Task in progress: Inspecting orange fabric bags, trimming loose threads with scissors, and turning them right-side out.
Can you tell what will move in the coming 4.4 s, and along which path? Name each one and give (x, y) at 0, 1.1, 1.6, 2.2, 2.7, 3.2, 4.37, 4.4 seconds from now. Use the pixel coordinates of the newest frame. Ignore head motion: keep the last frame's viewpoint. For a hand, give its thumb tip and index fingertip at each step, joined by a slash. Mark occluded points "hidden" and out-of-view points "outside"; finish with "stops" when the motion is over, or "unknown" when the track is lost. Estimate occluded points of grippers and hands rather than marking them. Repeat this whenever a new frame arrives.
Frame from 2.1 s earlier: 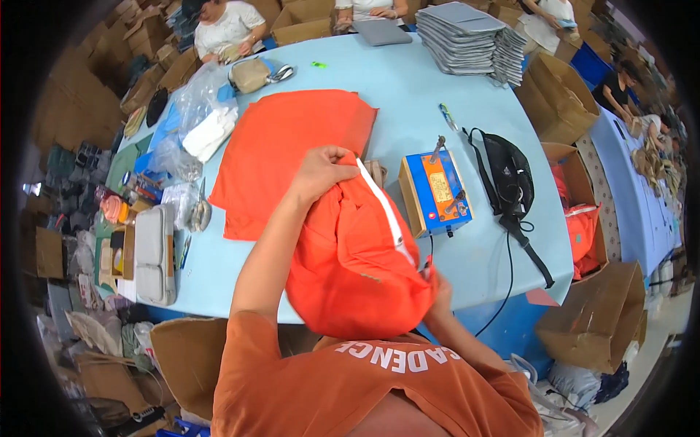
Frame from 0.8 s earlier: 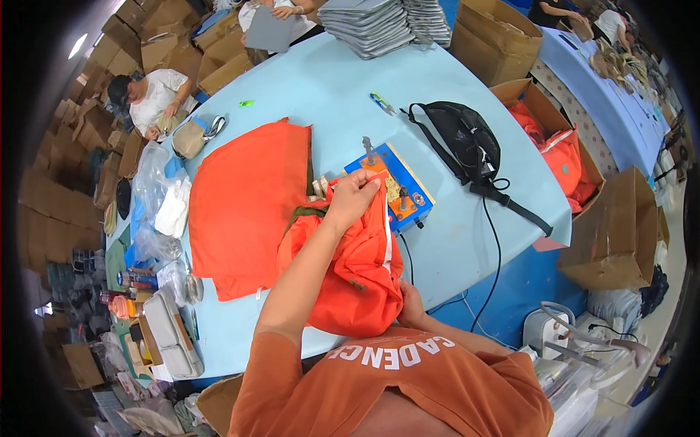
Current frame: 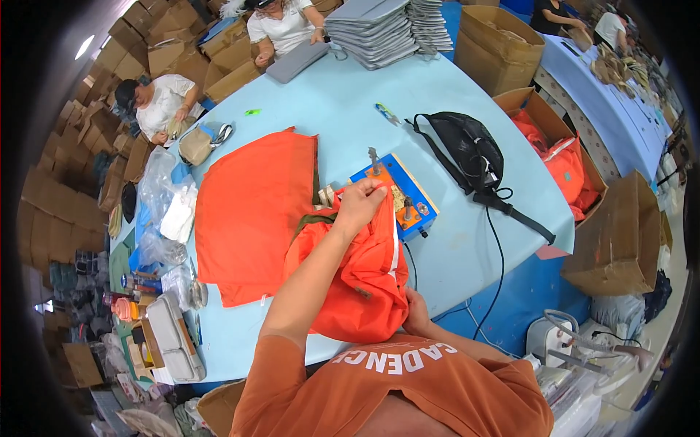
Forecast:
orange fabric bag: (355, 275) (322, 301) (247, 258) (252, 278) (260, 304) (267, 317) (578, 260) (592, 226)
left hand: (386, 189)/(387, 188) (253, 245)/(253, 245) (173, 299)/(183, 309) (205, 326)/(209, 313) (246, 351)/(257, 342) (254, 337)/(265, 333) (425, 300)/(411, 283) (477, 266)/(454, 257)
right hand: (405, 288)/(395, 288) (423, 259)/(414, 270) (270, 206)/(283, 192) (300, 265)/(305, 261) (270, 324)/(263, 302) (265, 329)/(254, 319) unknown

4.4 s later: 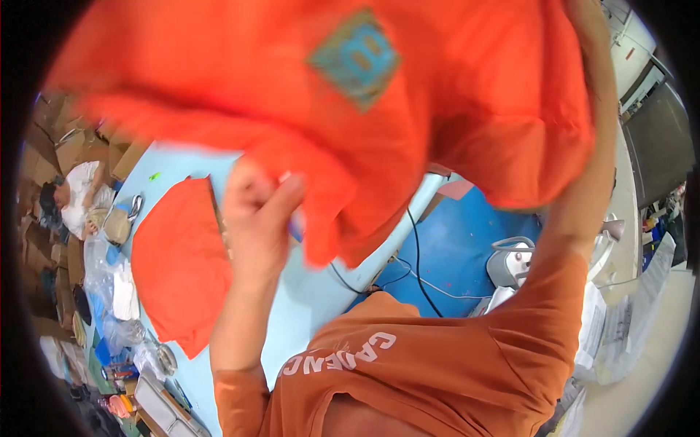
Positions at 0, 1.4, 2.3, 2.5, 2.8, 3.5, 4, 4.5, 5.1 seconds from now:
orange fabric bag: (350, 104) (504, 109) (411, 99) (407, 106) (391, 98) (400, 95) stops
orange fabric bag: (180, 262) (180, 262) (180, 262) (180, 262) (180, 262) (180, 262) (180, 262) (199, 262) (188, 272)
left hand: (292, 192)/(271, 194) (370, 261)/(372, 261) (368, 262)/(370, 268) (372, 263)/(374, 270) (376, 264)/(377, 270) (377, 251)/(380, 254) (245, 322)/(245, 320) (164, 338)/(174, 349) (179, 354)/(184, 358)
right hand: outside (542, 70)/(540, 67) (440, 104)/(443, 105) (427, 115)/(430, 117) (417, 104)/(419, 105) (335, 113)/(332, 117) (337, 234)/(340, 236) (263, 312)/(271, 318) (257, 291)/(260, 301)

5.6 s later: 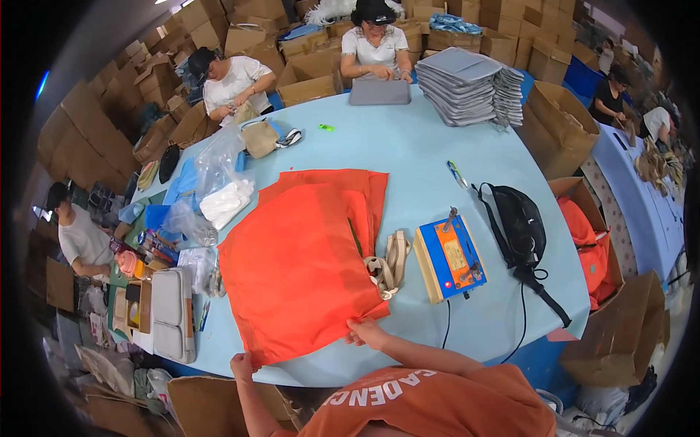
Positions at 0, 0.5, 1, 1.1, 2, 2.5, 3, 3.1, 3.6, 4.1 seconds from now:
orange fabric bag: (297, 275) (313, 283) (319, 279) (312, 282) (317, 334) (291, 345) (298, 327) (304, 324) (316, 316) (298, 328)
left hand: (252, 354)/(254, 361) (273, 213)/(270, 212) (319, 192)/(307, 195) (293, 190)/(286, 195) (173, 313)/(180, 311) (330, 338)/(318, 310) (305, 350)/(315, 342) (301, 363)/(307, 354) (287, 332)/(292, 322) (202, 285)/(224, 278)
right hand: (351, 319)/(348, 327) (370, 323)/(367, 335) (368, 329)/(369, 340) (369, 331)/(374, 342) (408, 305)/(392, 285) (359, 358)/(345, 345) (372, 320)/(361, 310) (376, 320)/(365, 309) (387, 324)/(372, 312) (359, 371)/(377, 358)

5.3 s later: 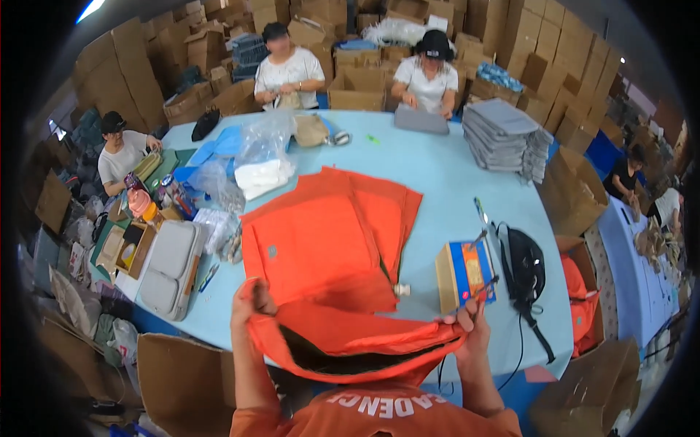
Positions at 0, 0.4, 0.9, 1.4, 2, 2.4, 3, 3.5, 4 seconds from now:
orange fabric bag: (355, 344) (397, 342) (462, 350) (474, 337) (474, 336) (473, 336) (472, 335) (464, 340) (433, 328)
left hand: (251, 297)/(264, 287) (357, 298)/(355, 296) (447, 344)/(450, 346) (460, 357)/(464, 346) (459, 353)/(460, 345) (458, 353)/(460, 344) (458, 352)/(460, 344) (427, 306)/(429, 310) (363, 267)/(381, 264)
right hand: (488, 300)/(472, 312) (489, 294)/(482, 308) (522, 278)/(516, 283) (501, 258)/(501, 267) (498, 258)/(496, 268) (496, 259)/(494, 267) (496, 258)/(494, 266) (520, 267)/(520, 276) (529, 309)/(515, 321)

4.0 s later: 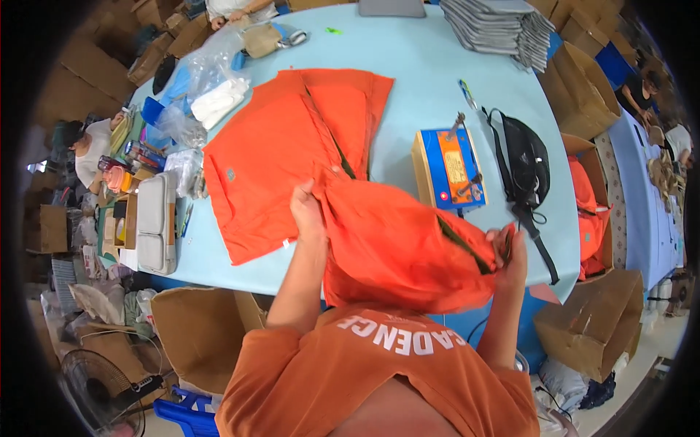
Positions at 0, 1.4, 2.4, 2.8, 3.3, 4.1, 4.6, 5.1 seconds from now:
orange fabric bag: (396, 246) (368, 221) (373, 215) (370, 216) (367, 223) (286, 249) (339, 258) (334, 234)
left hand: (308, 176)/(330, 169) (427, 133)/(425, 141) (451, 151)/(450, 152) (454, 151)/(450, 152) (453, 151)/(449, 152) (187, 152)/(192, 140) (331, 183)/(333, 173) (257, 252)/(276, 238)
right hand: (524, 228)/(506, 241) (415, 255)/(405, 266) (418, 256)/(405, 261) (419, 254)/(406, 259) (418, 257)/(406, 261) (422, 222)/(414, 222) (338, 192)/(350, 166) (424, 168)/(398, 182)

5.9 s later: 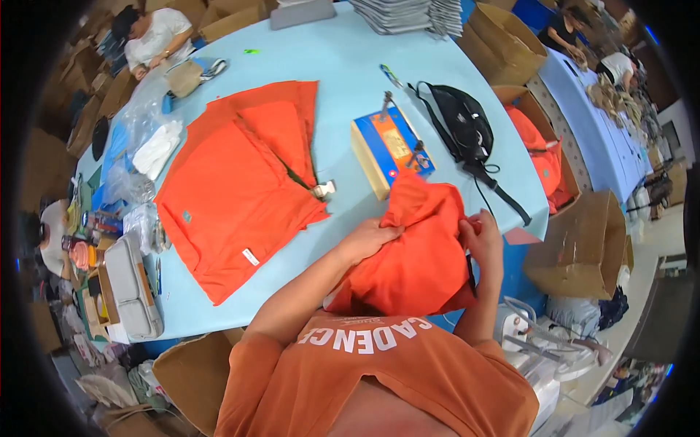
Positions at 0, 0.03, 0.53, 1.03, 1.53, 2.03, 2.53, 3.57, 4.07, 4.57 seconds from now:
orange fabric bag: (413, 249) (417, 253) (445, 234) (455, 215) (449, 209) (447, 211) (447, 211) (443, 227) (440, 230) (397, 227)
left hand: (402, 226)/(410, 222) (410, 227)/(416, 225) (438, 203)/(435, 203) (450, 187)/(440, 180) (443, 202)/(435, 195) (441, 202)/(436, 196) (440, 202)/(434, 196) (371, 288)/(367, 275) (349, 228)/(352, 218) (327, 133)/(333, 138)
right hand: (469, 214)/(475, 218) (476, 215)/(482, 218) (480, 180)/(478, 182) (448, 133)/(441, 136) (419, 128)/(413, 134) (416, 130)/(408, 137) (414, 129)/(406, 135) (480, 133)/(477, 140) (495, 164)/(494, 172) (438, 211)/(430, 213)

